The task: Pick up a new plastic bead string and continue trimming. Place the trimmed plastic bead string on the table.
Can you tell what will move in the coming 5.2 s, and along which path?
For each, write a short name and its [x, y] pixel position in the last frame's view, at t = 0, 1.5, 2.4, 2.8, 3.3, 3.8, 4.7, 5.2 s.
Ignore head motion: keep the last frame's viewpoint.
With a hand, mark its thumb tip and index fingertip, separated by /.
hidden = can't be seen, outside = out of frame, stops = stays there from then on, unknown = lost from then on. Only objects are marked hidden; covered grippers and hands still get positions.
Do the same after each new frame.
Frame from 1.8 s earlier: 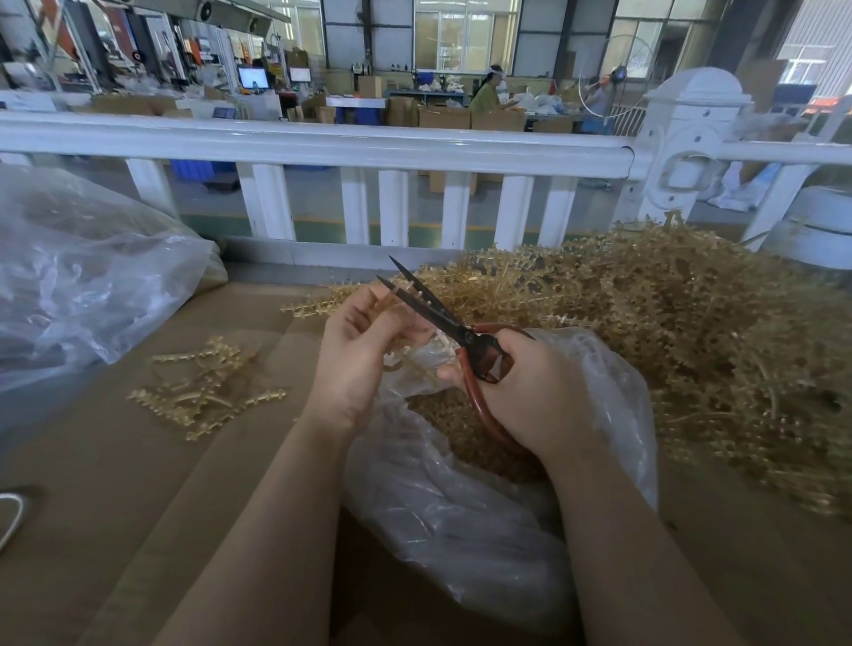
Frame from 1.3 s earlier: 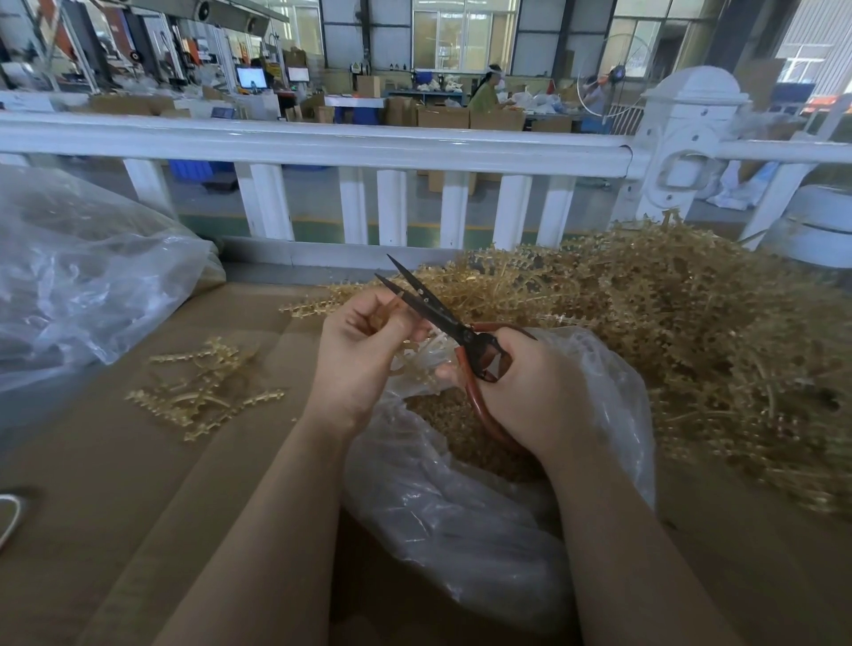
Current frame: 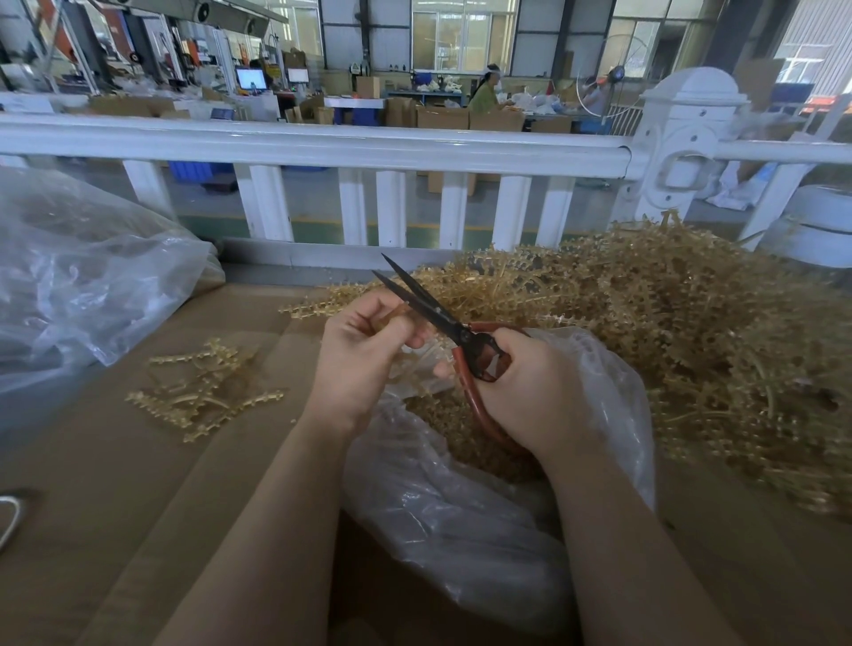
red-handled scissors: [470, 341] [543, 303] [491, 330] [480, 332] [482, 332] [484, 331] [486, 330] [505, 316]
gold plastic bead string: [419, 329] [462, 323] [202, 308] [163, 443] stops
gold plastic bead string: hidden hidden hidden hidden hidden [397, 334] [360, 288] [351, 260]
left hand: [411, 320]/[424, 314] [430, 336]/[441, 298] [198, 338]/[180, 325] [231, 328]/[207, 297] [420, 357]/[410, 309] [402, 352]/[400, 331] [350, 300]/[362, 296] [357, 278]/[363, 274]
right hand: [446, 356]/[479, 374] [497, 320]/[498, 331] [473, 336]/[481, 359] [471, 342]/[492, 375] [469, 341]/[492, 369] [472, 341]/[495, 373] [472, 335]/[498, 369] [481, 329]/[490, 354]

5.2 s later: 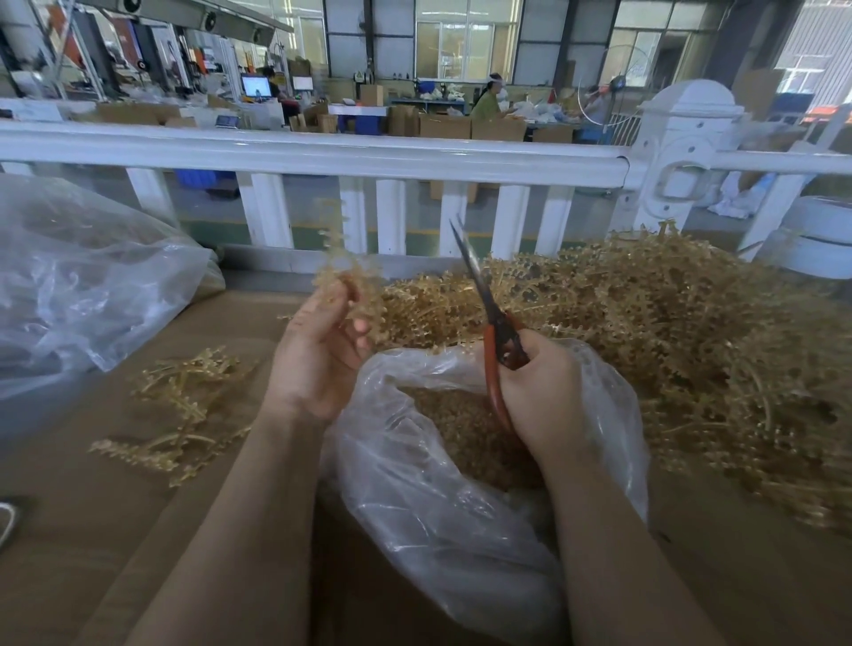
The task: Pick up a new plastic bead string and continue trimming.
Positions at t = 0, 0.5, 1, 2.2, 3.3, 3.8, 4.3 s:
red-handled scissors: [499, 326] [515, 318] [516, 317] [524, 314] [515, 317] [470, 343] [469, 344]
gold plastic bead string: [346, 270] [463, 316] [467, 345] [465, 337] [448, 339] [395, 317] [395, 318]
left hand: [352, 288]/[358, 284] [447, 322]/[445, 320] [469, 339]/[459, 335] [488, 360]/[479, 318] [450, 321]/[454, 323] [416, 312]/[431, 317] [418, 315]/[434, 316]
right hand: [476, 339]/[484, 364] [478, 329]/[473, 341] [461, 338]/[476, 343] [472, 339]/[485, 334] [468, 332]/[481, 335] [438, 365]/[478, 354] [438, 364]/[482, 367]

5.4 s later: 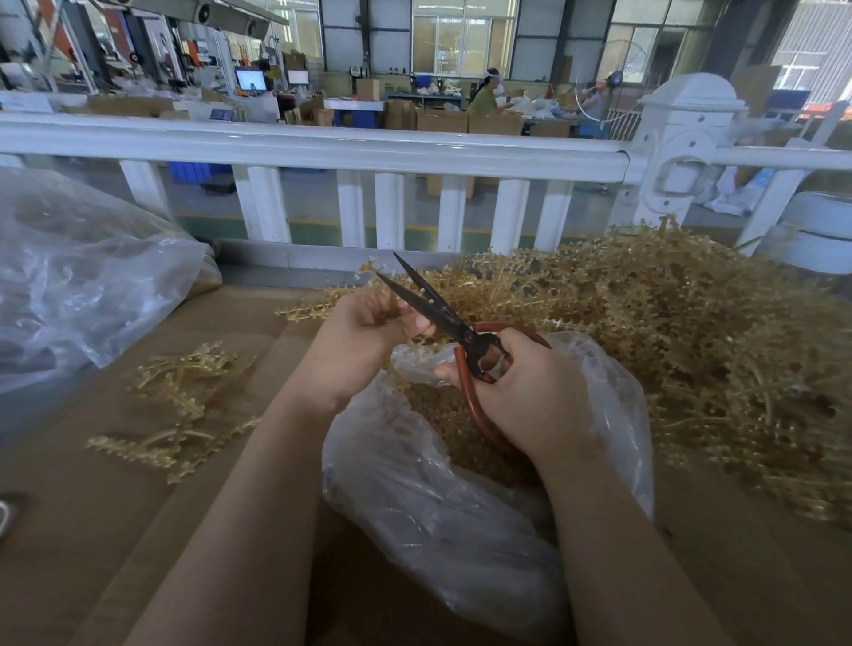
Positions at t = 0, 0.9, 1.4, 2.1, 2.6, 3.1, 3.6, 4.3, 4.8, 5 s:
red-handled scissors: [471, 341] [471, 344] [472, 342] [471, 344] [471, 341] [474, 336] [481, 330] [473, 335] [486, 329] [475, 336]
gold plastic bead string: [399, 317] [400, 321] [411, 327] [415, 334] [413, 336] [397, 316] [439, 340] [439, 329] [434, 328] [433, 333]
left hand: [424, 320]/[433, 322] [406, 302]/[416, 305] [418, 304]/[428, 311] [425, 323]/[431, 325] [427, 320]/[431, 325] [392, 296]/[399, 301] [449, 329]/[452, 323] [440, 298]/[444, 301] [410, 287]/[420, 295] [409, 292]/[429, 293]
right hand: [439, 365]/[481, 369] [434, 372]/[466, 369] [436, 369]/[467, 359] [434, 372]/[463, 359] [437, 371]/[466, 362] [442, 363]/[468, 365] [454, 342]/[463, 367] [454, 352]/[462, 372] [446, 347]/[477, 354] [437, 360]/[473, 355]

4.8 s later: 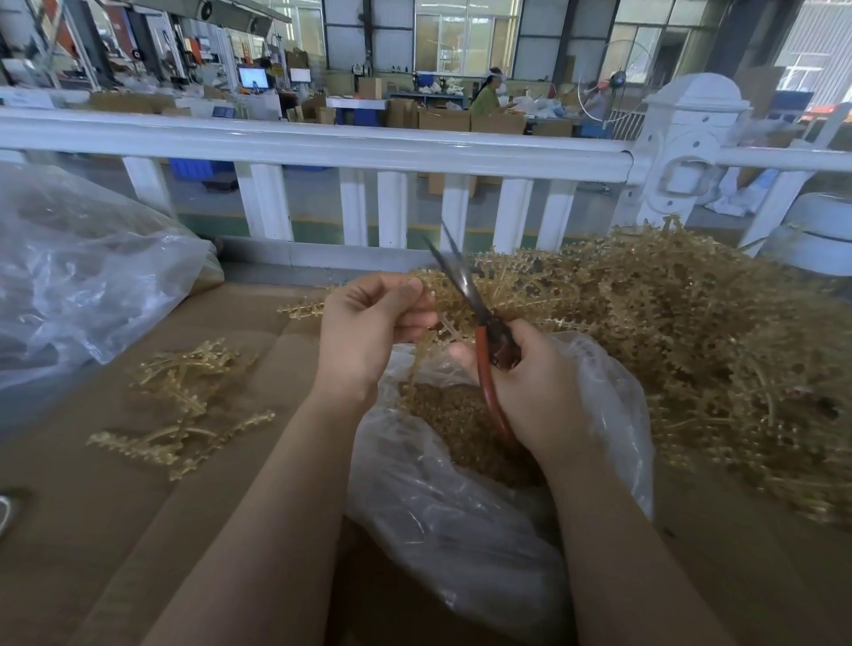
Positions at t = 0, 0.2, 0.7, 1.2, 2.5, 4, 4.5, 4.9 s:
red-handled scissors: [489, 328] [478, 334] [475, 334] [476, 333] [480, 331] [537, 305] [553, 300] [546, 301]
gold plastic bead string: [437, 326] [435, 332] [433, 331] [435, 330] [431, 328] [477, 345] [470, 324] [467, 313]
left hand: [413, 285]/[423, 294] [411, 291]/[431, 292] [410, 298]/[434, 297] [414, 296]/[435, 293] [422, 303]/[443, 296] [486, 366]/[480, 354] [442, 309]/[433, 311] [470, 342]/[437, 308]
right hand: [448, 346]/[479, 353] [439, 358]/[475, 354] [439, 359]/[486, 364] [440, 358]/[488, 366] [447, 355]/[484, 354] [491, 323]/[492, 339] [507, 317]/[495, 336] [497, 318]/[495, 326]

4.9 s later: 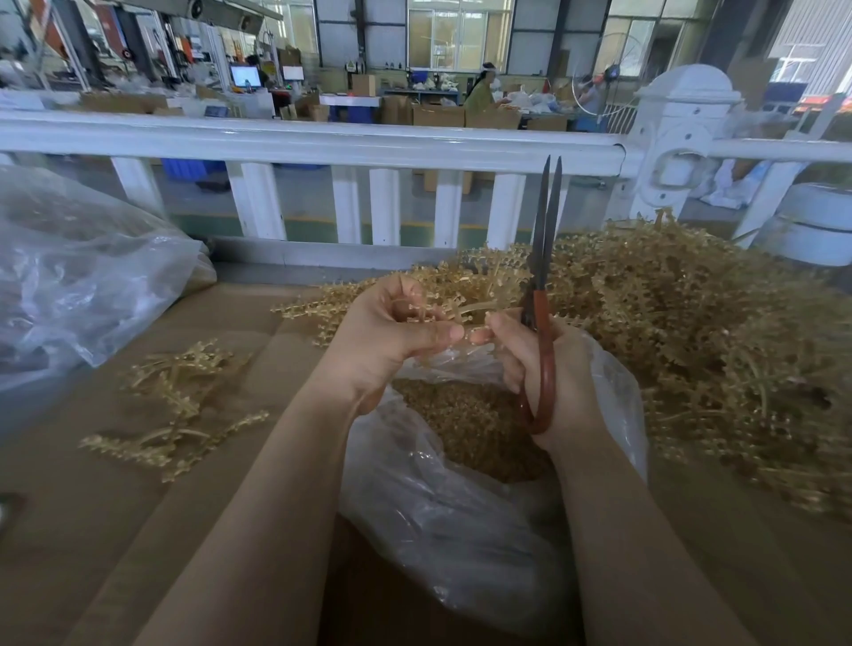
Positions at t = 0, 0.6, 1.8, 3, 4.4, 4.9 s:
red-handled scissors: [538, 297] [530, 300] [471, 331] stops
gold plastic bead string: [459, 310] [461, 316] [412, 260] [406, 255] [413, 266] [413, 267]
left hand: [462, 340]/[428, 306] [478, 342]/[473, 353] [410, 288]/[431, 292] [406, 286]/[419, 289] [419, 302]/[428, 288] [407, 280]/[410, 287]
right hand: [489, 315]/[487, 323] [477, 331]/[488, 326] [433, 356]/[471, 346] [432, 357]/[466, 352] [437, 354]/[485, 364] [437, 355]/[474, 360]

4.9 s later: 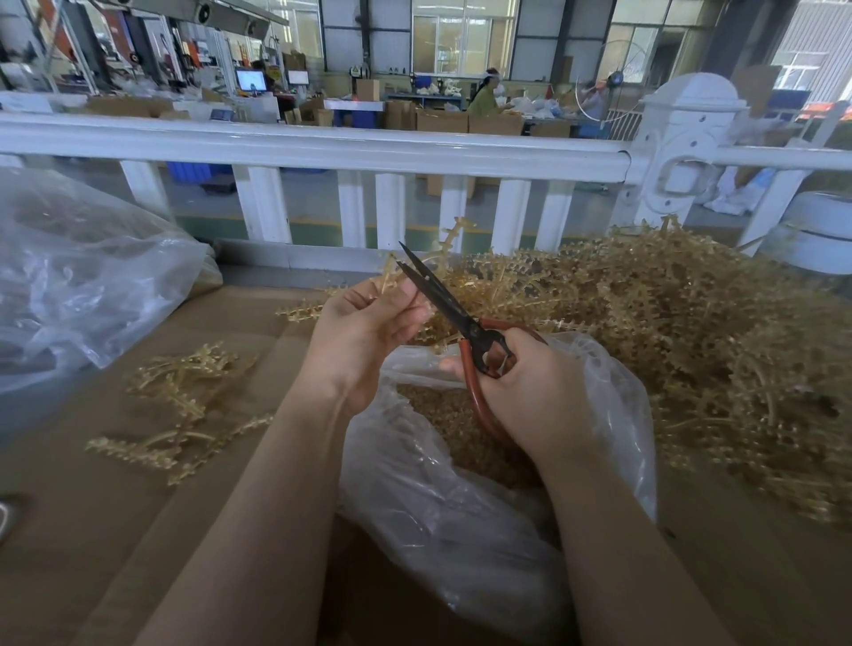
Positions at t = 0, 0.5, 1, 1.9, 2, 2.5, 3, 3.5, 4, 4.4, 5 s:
red-handled scissors: [475, 333] [477, 333] [478, 330] [477, 331] [478, 331] [492, 326] [488, 322] [487, 325] [475, 332] stops
gold plastic bead string: [421, 272] [416, 280] [418, 285] [420, 275] [422, 275] [426, 300] [449, 326] [438, 309] [431, 311] [432, 310] [425, 313]
left hand: [414, 285]/[418, 291] [423, 295]/[431, 309] [419, 297]/[431, 290] [422, 291]/[433, 283] [421, 290]/[433, 284] [426, 307]/[432, 303] [465, 335]/[454, 321] [438, 303]/[438, 305] [417, 305]/[426, 312] [425, 303]/[438, 307] [407, 289]/[422, 278]
right hand: [444, 360]/[481, 366] [443, 360]/[483, 356] [443, 364]/[493, 369] [446, 355]/[507, 377] [446, 355]/[505, 376] [455, 341]/[478, 364] [461, 341]/[467, 358] [448, 345]/[472, 355] [437, 360]/[485, 356] [442, 358]/[490, 361] [444, 361]/[481, 364]

